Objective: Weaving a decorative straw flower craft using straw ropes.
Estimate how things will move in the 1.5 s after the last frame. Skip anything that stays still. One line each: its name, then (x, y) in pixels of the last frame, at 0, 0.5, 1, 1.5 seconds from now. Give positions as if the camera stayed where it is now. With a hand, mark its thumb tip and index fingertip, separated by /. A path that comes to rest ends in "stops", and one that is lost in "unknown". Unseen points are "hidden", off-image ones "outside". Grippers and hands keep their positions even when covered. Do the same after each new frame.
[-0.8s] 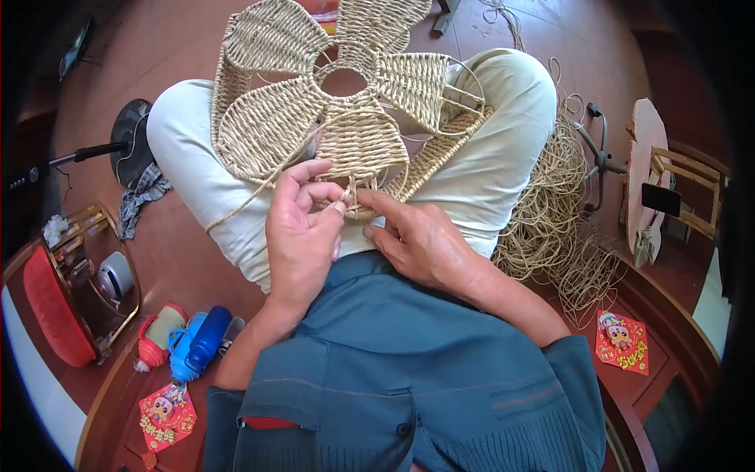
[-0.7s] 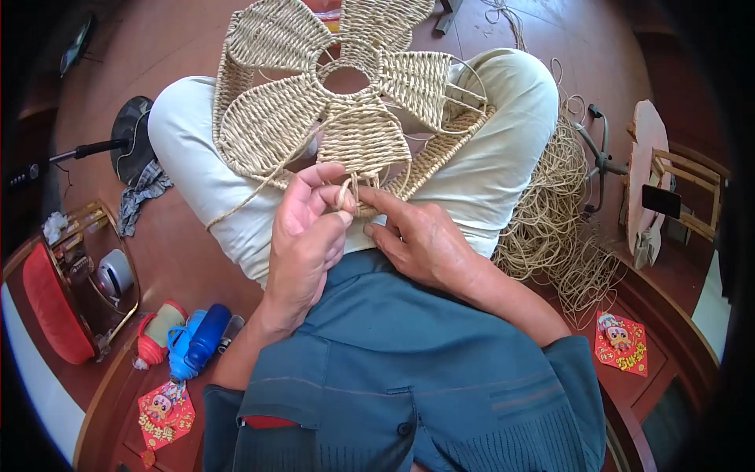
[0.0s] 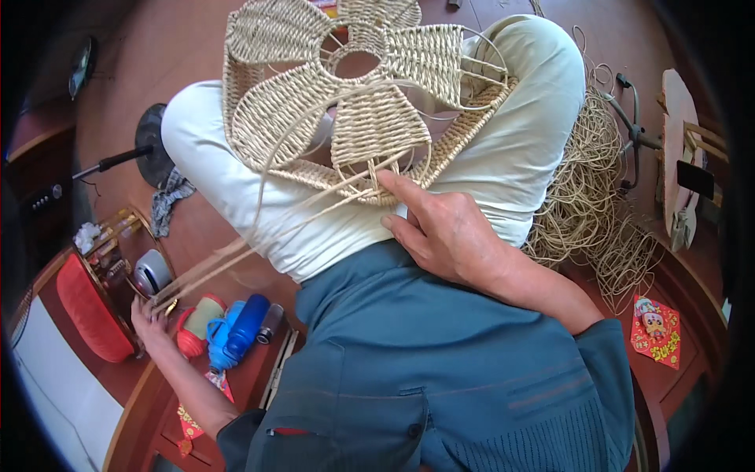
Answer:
straw rope strand: (254, 240) (324, 195) (228, 212) (348, 205)
left hand: (136, 299)/(141, 298) (287, 213)/(285, 205) (116, 276)/(115, 281) (329, 242)/(329, 232)
right hand: (396, 219)/(383, 169) (398, 220)/(390, 177) (385, 199)/(370, 179) (372, 200)/(373, 190)

